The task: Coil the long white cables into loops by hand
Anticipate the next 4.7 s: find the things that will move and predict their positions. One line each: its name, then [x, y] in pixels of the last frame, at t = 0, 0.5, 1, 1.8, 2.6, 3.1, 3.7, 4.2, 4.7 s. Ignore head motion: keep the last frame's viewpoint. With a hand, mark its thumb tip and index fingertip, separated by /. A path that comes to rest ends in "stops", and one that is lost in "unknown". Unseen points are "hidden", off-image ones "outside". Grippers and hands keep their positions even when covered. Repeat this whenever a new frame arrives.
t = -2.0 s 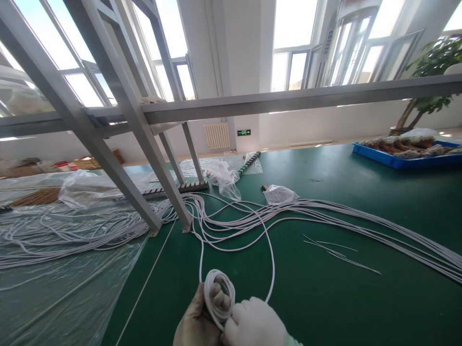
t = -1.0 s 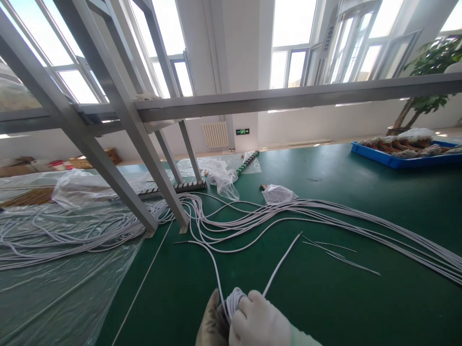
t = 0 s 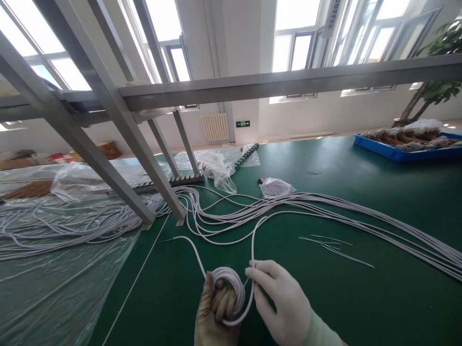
white cable coil: [227, 292] [246, 288] [258, 288] [256, 304] [268, 291] [274, 285] [281, 297] [281, 294] [282, 290]
white twist tie: hidden hidden hidden hidden hidden [340, 235] [300, 274] [281, 306] [275, 298]
left hand: [217, 276]/[219, 279] [233, 270]/[241, 271] [246, 269]/[250, 278] [262, 279]/[257, 276] unknown
right hand: [256, 283]/[244, 274] [262, 270]/[249, 278] [268, 265]/[253, 275] [260, 296]/[265, 303] [337, 249]/[333, 251] [337, 242]/[340, 239] [313, 281]/[307, 281] [296, 287]/[289, 290] [276, 311]/[275, 259]

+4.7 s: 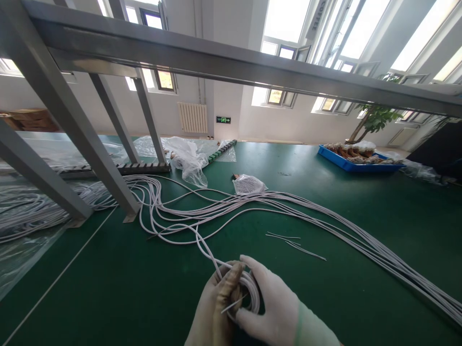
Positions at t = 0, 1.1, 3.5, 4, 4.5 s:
white cable coil: [244, 293] [246, 304] hidden hidden [246, 305]
white twist tie: [235, 303] [247, 278] [253, 275] [260, 284] [252, 275]
right hand: [235, 319]/[241, 259] [256, 282]/[239, 260] [254, 279]/[251, 290] [268, 287]/[269, 303] [258, 278]/[256, 288]

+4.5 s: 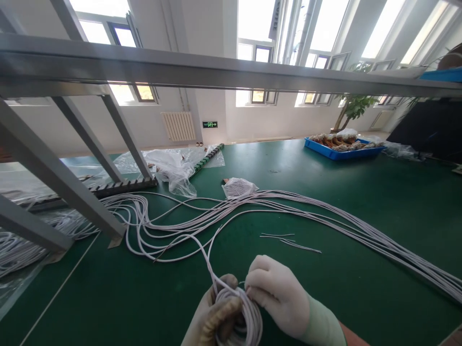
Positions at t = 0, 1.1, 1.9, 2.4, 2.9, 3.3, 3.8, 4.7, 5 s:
white cable coil: [242, 316] hidden [243, 330] [241, 332] [241, 319] [241, 325] [238, 317] [238, 322] [241, 323]
white twist tie: [243, 284] [248, 292] [253, 310] [253, 309] [254, 293] [250, 295] [247, 290] [248, 298] [247, 292]
right hand: [249, 286]/[249, 298] [252, 303]/[252, 304] [252, 322]/[262, 314] [258, 333]/[268, 325] [255, 282]/[265, 296] [254, 305]/[256, 306] [256, 283]/[247, 276] [253, 305]/[247, 297] [247, 295]/[254, 303]

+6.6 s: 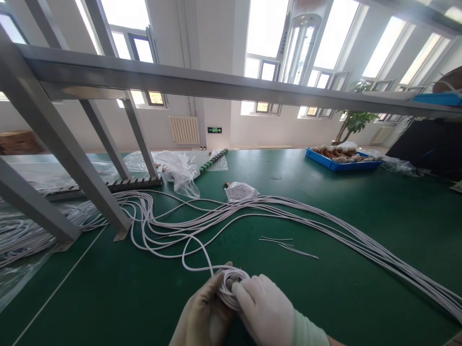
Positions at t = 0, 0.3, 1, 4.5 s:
white cable coil: [234, 288] [239, 288] [229, 297] [227, 312]
left hand: [222, 269]/[228, 275] [225, 259]/[229, 262] [230, 266]/[227, 270] [222, 271]/[226, 279]
right hand: [240, 300]/[231, 292] [243, 293]/[234, 281] [236, 303]/[228, 272] [268, 269]/[258, 271]

